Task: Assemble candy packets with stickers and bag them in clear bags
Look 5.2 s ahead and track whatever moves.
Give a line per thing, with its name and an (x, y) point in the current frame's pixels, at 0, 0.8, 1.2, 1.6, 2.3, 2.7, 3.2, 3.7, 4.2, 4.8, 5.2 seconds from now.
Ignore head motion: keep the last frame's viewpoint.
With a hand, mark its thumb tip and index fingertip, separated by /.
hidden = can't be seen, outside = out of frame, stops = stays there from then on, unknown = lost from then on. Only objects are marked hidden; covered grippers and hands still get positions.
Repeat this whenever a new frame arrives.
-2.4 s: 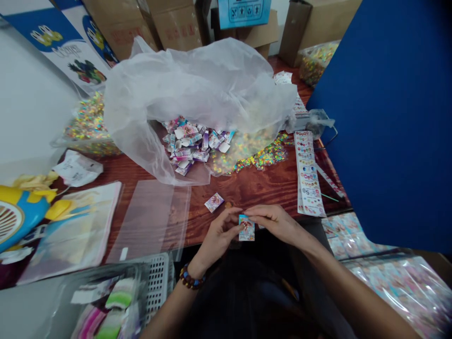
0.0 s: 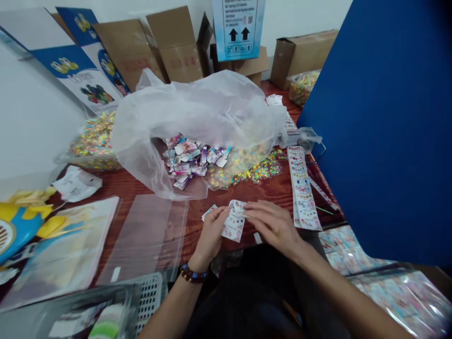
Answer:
small pink printed box: hidden hidden hidden hidden hidden hidden hidden hidden (245, 223) (255, 221) (248, 217)
colorful sticker strip: (234, 220) (234, 224) (238, 223) (237, 223) (239, 217) (233, 218) (231, 208) (241, 211) (267, 201) (275, 211) (260, 215)
small colorful candy packet: hidden hidden hidden hidden (243, 212) (236, 219) (231, 213) hidden hidden hidden hidden
left hand: (232, 209)/(237, 211) (232, 223)/(234, 218) (237, 221)/(237, 219) (234, 221)/(233, 221) (236, 215)/(236, 214) (233, 215)/(232, 214) (224, 204)/(227, 203) (191, 147)/(189, 145) (246, 208)/(247, 197) (248, 218)/(257, 211) (242, 226)/(244, 213)
right hand: (253, 219)/(244, 214) (238, 220)/(241, 222) (242, 219)/(244, 224) (258, 183)/(259, 181) (258, 215)/(249, 213) (248, 222)/(240, 219) (235, 213)/(234, 216) (243, 215)/(242, 220) (265, 206)/(263, 206) (273, 213)/(270, 214) (262, 217)/(260, 221)

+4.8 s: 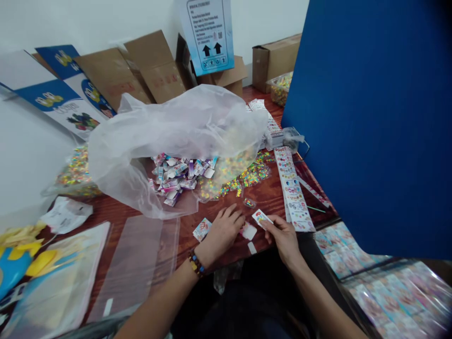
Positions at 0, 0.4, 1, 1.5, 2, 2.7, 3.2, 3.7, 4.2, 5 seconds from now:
small pink printed box: (246, 231) (240, 227) (237, 232) (239, 234) (240, 234) (239, 242) (236, 244) (233, 254) (232, 259) (235, 258)
colorful sticker strip: (262, 219) (249, 225) (245, 231) (244, 233) hidden hidden hidden hidden hidden hidden
left hand: (239, 229)/(248, 220) (234, 238)/(235, 224) (231, 243)/(235, 230) (236, 244)/(240, 228) (238, 245)/(239, 232) (236, 245)/(236, 231) (234, 248)/(233, 231) (231, 252)/(232, 242) (230, 256)/(225, 244) (233, 255)/(233, 238)
right hand: (263, 221)/(261, 222) (252, 227)/(251, 231) (246, 229)/(242, 231) (243, 228)/(245, 230) (245, 228)/(242, 229) (241, 239)/(234, 236) (241, 240)/(237, 233) (237, 244)/(230, 233) (234, 244)/(230, 245) (240, 248)/(232, 241)

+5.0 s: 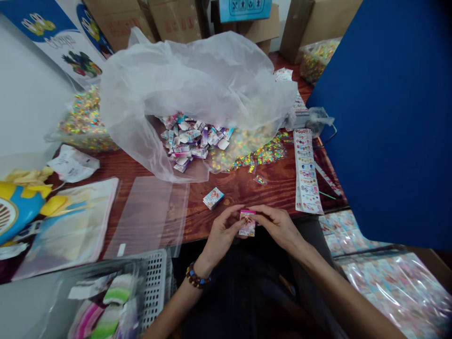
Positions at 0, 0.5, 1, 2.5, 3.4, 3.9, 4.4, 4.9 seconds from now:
small blue printed box: (213, 197) (213, 197) (212, 197) (189, 205) hidden hidden hidden hidden
small pink printed box: (247, 224) (246, 231) (216, 211) (183, 200) (148, 202) (143, 197) (141, 196) (136, 191)
flat clear plastic bag: (148, 218) (148, 218) (148, 218) (147, 215) (141, 210) (139, 208) (137, 216) (139, 222)
left hand: (247, 221)/(246, 207) (246, 226)/(247, 218) (207, 206)/(203, 199) (156, 224)/(154, 223) (136, 225)/(141, 223) (141, 232)/(140, 222) (146, 241)/(155, 231) (153, 248)/(162, 236)
right hand: (254, 216)/(245, 209) (253, 223)/(246, 222) (222, 213)/(214, 199) (191, 208)/(182, 195) (156, 209)/(155, 202) (151, 200)/(152, 192) (150, 200)/(149, 187) (145, 196)/(145, 182)

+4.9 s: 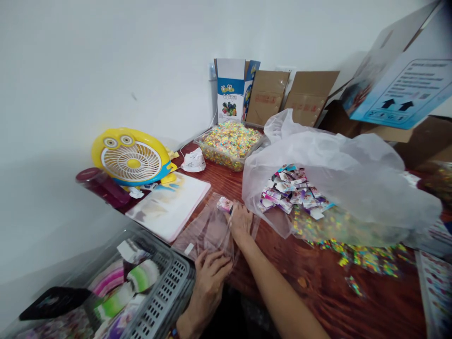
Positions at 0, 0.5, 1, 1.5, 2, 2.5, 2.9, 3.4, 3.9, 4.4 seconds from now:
colorful sticker strip: (437, 301) (437, 301) (437, 301) outside outside (388, 328) (376, 329) (351, 312) (344, 304) (338, 296)
flat clear plastic bag: (212, 231) (218, 229) (236, 236) stops
left hand: (222, 271)/(235, 266) (230, 275)/(232, 249) (273, 297)/(274, 263) (312, 324)/(317, 297) (364, 312)/(356, 280) (343, 290)/(340, 297) (345, 302)/(344, 296) (324, 293)/(324, 290) (324, 289)/(318, 276) (324, 287)/(315, 283)
right hand: (228, 213)/(235, 201) (253, 244)/(250, 230) outside/(450, 300) outside/(444, 309) outside (396, 312)/(373, 301) (371, 306)/(362, 290) (339, 297)/(337, 302) (326, 293)/(322, 299) (370, 291)/(368, 293)

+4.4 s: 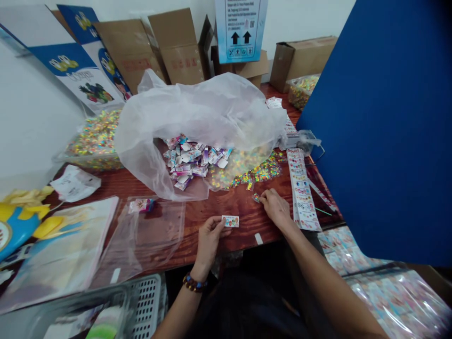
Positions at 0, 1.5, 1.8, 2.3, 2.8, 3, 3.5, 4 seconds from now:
small purple printed box: hidden hidden (212, 202) (223, 228) (220, 226) (224, 226) (220, 228) (226, 226)
colorful sticker strip: (230, 221) (232, 214) (238, 208) (237, 210) (231, 220) (232, 223) stops
small colorful candy packet: (257, 198) hidden hidden hidden hidden hidden (230, 226) hidden
left hand: (226, 221)/(226, 220) (189, 167)/(179, 160) (208, 213)/(211, 189) (230, 236)/(214, 213) (218, 235)/(216, 212) (222, 235)/(224, 211) (219, 236)/(218, 215) (223, 235)/(224, 216)
right hand: (263, 197)/(264, 199) (233, 214)/(234, 217) (240, 208)/(240, 210) (240, 210)/(240, 212) (231, 217)/(232, 219) (234, 222)/(234, 222) (233, 222)/(226, 221) (233, 221)/(232, 222)

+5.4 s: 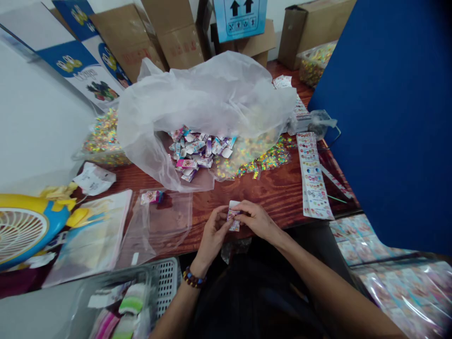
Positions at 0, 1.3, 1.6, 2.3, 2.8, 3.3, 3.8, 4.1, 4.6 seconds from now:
small purple printed box: (234, 218) (240, 231) (241, 232) (242, 231) (247, 236) (217, 208) stops
colorful sticker strip: (313, 176) (313, 176) (313, 176) (313, 176) (313, 176) (313, 176) (317, 175) (318, 174) (268, 198)
left hand: (231, 220)/(229, 208) (237, 231)/(234, 222) (237, 232)/(234, 223) (239, 229)/(237, 216) (247, 231)/(246, 223) (214, 203)/(212, 193) (216, 205)/(213, 197) (217, 206)/(214, 196) (254, 204)/(257, 200)
right hand: (236, 216)/(229, 213) (242, 215)/(238, 221) (240, 220)/(236, 220) (246, 222)/(236, 216) (249, 227)/(244, 228) (311, 167)/(304, 159) (311, 168)/(305, 162) (311, 167)/(304, 166) (276, 167)/(276, 176)

